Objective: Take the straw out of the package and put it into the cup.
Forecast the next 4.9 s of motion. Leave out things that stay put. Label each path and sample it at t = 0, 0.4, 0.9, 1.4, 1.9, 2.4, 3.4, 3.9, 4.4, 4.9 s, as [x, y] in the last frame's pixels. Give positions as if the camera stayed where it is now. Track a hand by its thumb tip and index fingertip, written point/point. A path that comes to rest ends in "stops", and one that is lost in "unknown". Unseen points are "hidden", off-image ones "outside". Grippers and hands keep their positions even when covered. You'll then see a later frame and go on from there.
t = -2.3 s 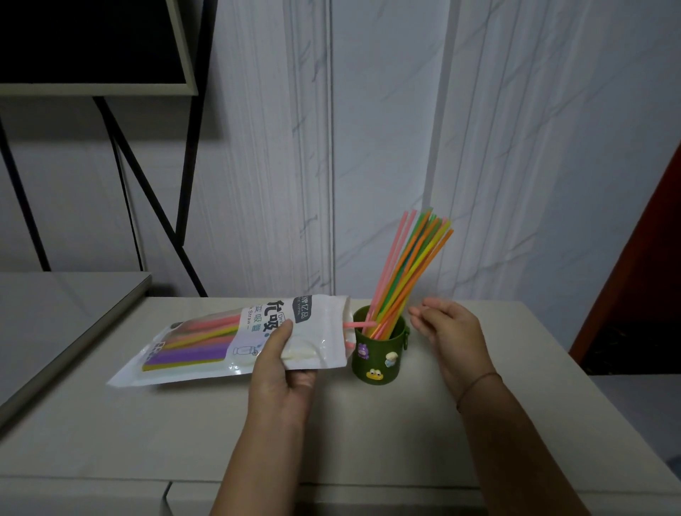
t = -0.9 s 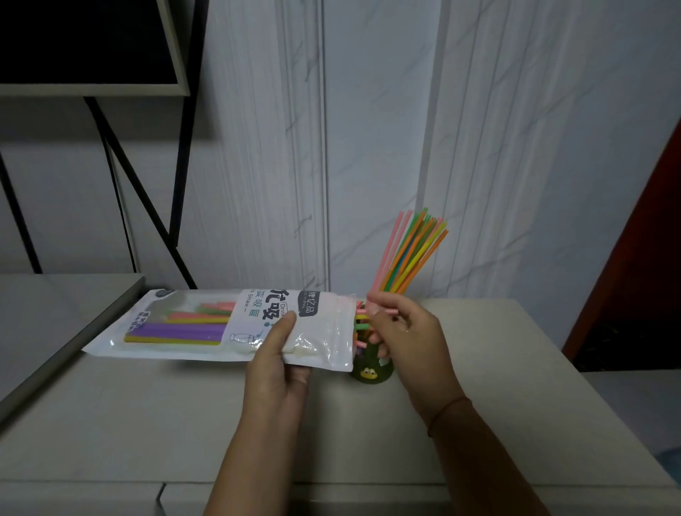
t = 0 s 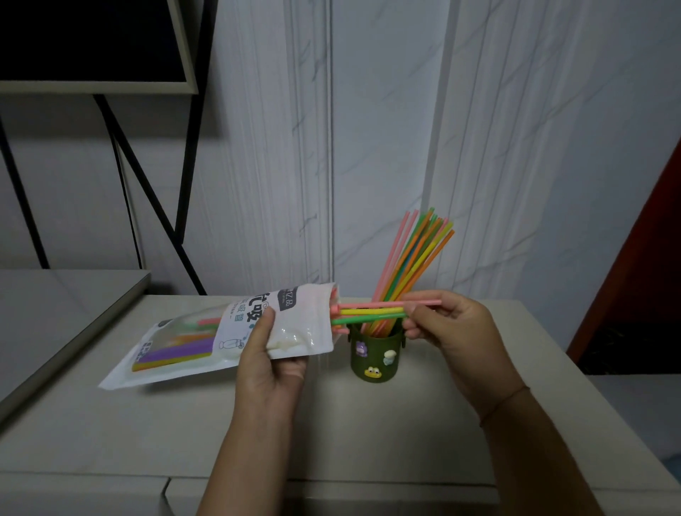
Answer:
plastic straw package: [229, 336] [224, 342] [214, 345] [222, 345] [217, 345] [219, 348] [195, 351] [203, 348] [214, 344] [209, 310]
bunch of pink, yellow and green straws: [356, 312] [370, 310] [386, 306] [385, 307] [400, 306] [409, 306] [465, 275] [429, 287] [425, 290] [433, 281]
bunch of green and pink straws: hidden hidden hidden hidden hidden hidden [314, 318] [322, 319] [333, 321] [366, 328]
left hand: [281, 305]/[274, 295] [284, 312]/[269, 311] [272, 313]/[257, 311] [282, 316]/[268, 313] [279, 315]/[268, 310] [281, 317]/[269, 312] [257, 317]/[243, 317] [267, 318]/[254, 314] [277, 316]/[262, 312] [296, 305]/[283, 293]
right hand: [408, 306]/[403, 299] [409, 291]/[399, 288] [410, 286]/[400, 290] [385, 294]/[378, 297] [399, 293]/[392, 296] [378, 298]/[373, 302] [437, 272]/[436, 280] [412, 292]/[416, 293] [412, 304]/[411, 308] [375, 302]/[351, 319]

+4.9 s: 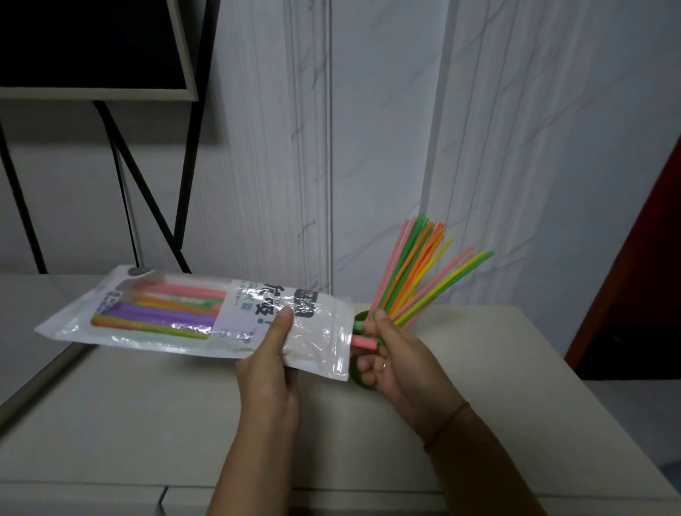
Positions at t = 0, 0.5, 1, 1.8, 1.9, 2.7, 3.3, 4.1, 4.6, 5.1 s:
plastic straw package: [208, 317] [213, 352] [226, 351] [207, 357] [210, 356] [232, 348] [223, 298] [224, 349] [225, 353] [208, 361]
bunch of green and pink straws: [364, 335] [349, 327] [368, 322] [481, 307] [468, 306] [410, 301] [429, 294] stops
left hand: [294, 312]/[282, 300] [274, 321]/[265, 311] [289, 325]/[276, 318] [271, 326]/[261, 325] [273, 326]/[262, 323] [289, 323]/[275, 315] [318, 313]/[297, 294] [289, 323]/[274, 316] [288, 327]/[273, 323] [271, 323]/[258, 323]
right hand: [373, 309]/[349, 326] [394, 309]/[389, 311] [357, 317]/[352, 313] [469, 295]/[469, 302] [454, 297]/[454, 304] [411, 313]/[412, 325] [365, 310]/[352, 340] [382, 315]/[377, 318] [361, 315]/[359, 313] [410, 304]/[407, 308]

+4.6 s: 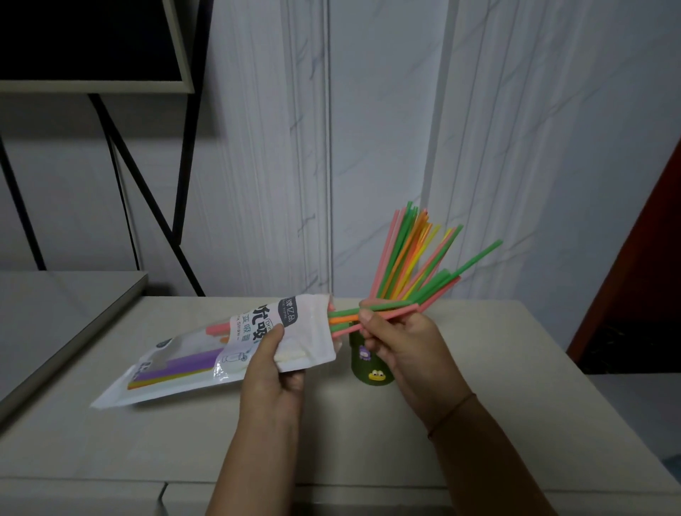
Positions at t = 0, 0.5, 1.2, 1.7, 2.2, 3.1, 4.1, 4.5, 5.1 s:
plastic straw package: [223, 349] [207, 357] [218, 348] [224, 347] [218, 350] [206, 358] [221, 351] [214, 341] [199, 280]
bunch of pink, orange and green straws: [351, 318] [363, 315] [382, 306] [386, 303] [401, 304] [464, 286] [407, 291] [418, 293] [418, 293]
left hand: [287, 322]/[272, 318] [270, 318]/[257, 318] [285, 322]/[269, 321] [290, 322]/[274, 319] [283, 322]/[270, 322] [272, 324]/[261, 325] [285, 322]/[271, 322] [279, 315]/[265, 311] [314, 304]/[287, 282]
right hand: [361, 309]/[359, 308] [410, 299]/[407, 302] [405, 290]/[411, 294] [370, 301]/[364, 304] [379, 301]/[374, 303] [434, 285]/[430, 296] [401, 303]/[398, 313] [391, 329]/[391, 342] [362, 312]/[347, 329]

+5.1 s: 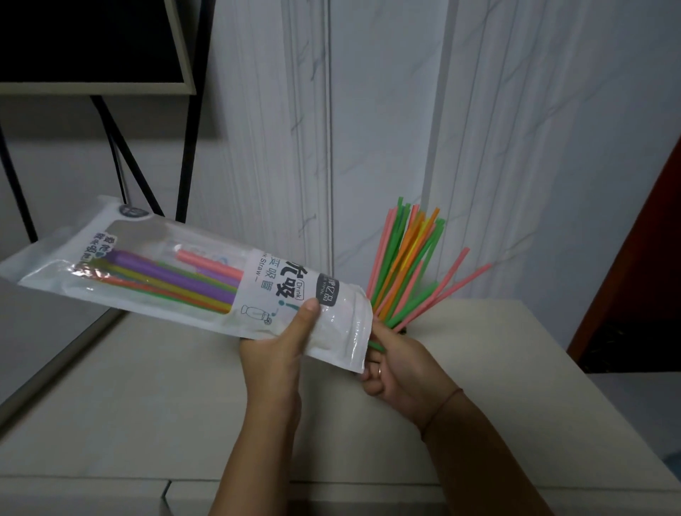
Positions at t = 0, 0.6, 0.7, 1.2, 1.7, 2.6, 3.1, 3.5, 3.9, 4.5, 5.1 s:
plastic straw package: [202, 280] [217, 341] [216, 349] [221, 340] [226, 343] [196, 358] [209, 354] [214, 347] [229, 340] [209, 280] [199, 302]
bunch of pink, purple and green straws: hidden [349, 321] [346, 316] [356, 323] [366, 318] [452, 300] [431, 297] [420, 301] [404, 295] [420, 294] [420, 294]
bunch of yellow, pink and red straws: hidden hidden hidden hidden [345, 340] [316, 336] [328, 338] [330, 333] [345, 336] [370, 361] [362, 335]
left hand: [316, 304]/[289, 282] [287, 319]/[270, 312] [282, 321]/[269, 315] [286, 316]/[273, 310] [293, 320]/[279, 317] [267, 326]/[253, 326] [278, 325]/[265, 322] [280, 320]/[267, 318] [292, 318]/[278, 316] [315, 307]/[293, 291] [298, 306]/[274, 295]
right hand: [363, 312]/[348, 329] [375, 310]/[369, 310] [390, 303]/[384, 305] [403, 305]/[397, 305] [356, 312]/[351, 306] [431, 289]/[426, 295] [403, 304]/[403, 317] [418, 297]/[417, 297] [394, 308]/[399, 307] [366, 311]/[342, 334] [361, 325]/[356, 324]

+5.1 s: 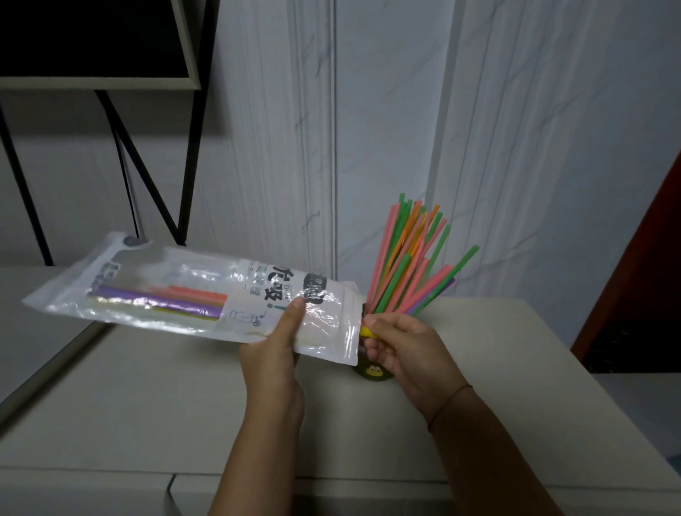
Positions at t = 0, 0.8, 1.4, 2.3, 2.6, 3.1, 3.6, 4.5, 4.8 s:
plastic straw package: [204, 298] [209, 347] [210, 347] [208, 351] [209, 350] [220, 345] [230, 339] [202, 270] [213, 261]
bunch of yellow, pink and red straws: [366, 332] [387, 315] [426, 310] [505, 299] [489, 296] [427, 289] [413, 298] [431, 294] [431, 294]
left hand: [302, 303]/[278, 291] [281, 321]/[266, 316] [280, 320]/[266, 319] [278, 323]/[263, 321] [278, 322]/[264, 320] [288, 323]/[272, 319] [297, 318]/[282, 314] [321, 302]/[300, 284] [336, 307]/[314, 279]
right hand: [366, 322]/[361, 321] [390, 301]/[384, 303] [411, 297]/[403, 301] [484, 285]/[479, 290] [465, 286]/[461, 294] [401, 293]/[399, 307] [408, 287]/[410, 300] [374, 307]/[344, 334] [369, 302]/[349, 331]

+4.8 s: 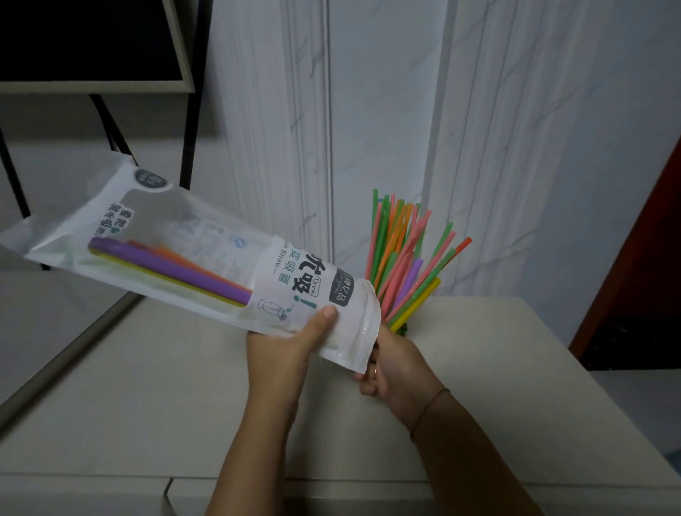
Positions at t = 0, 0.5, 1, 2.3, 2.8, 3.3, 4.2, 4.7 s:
plastic straw package: [208, 264] [196, 270] [201, 326] [214, 341] [229, 330] [208, 343] [221, 340] [224, 338]
bunch of orange and yellow straws: hidden [369, 347] [355, 319] [397, 307] [399, 302] [469, 291] [418, 291] [424, 295]
left hand: [332, 309]/[309, 280] [321, 307]/[294, 280] [275, 314]/[258, 303] [273, 318]/[263, 315] [296, 319]/[281, 313] [276, 323]/[260, 320] [285, 322]/[271, 320] [288, 322]/[273, 321]
right hand: [365, 303]/[345, 332] [354, 322]/[348, 330] [396, 302]/[388, 307] [392, 294]/[381, 302] [380, 297]/[371, 299] [456, 278]/[448, 279] [389, 301]/[389, 308] [421, 284]/[423, 302]

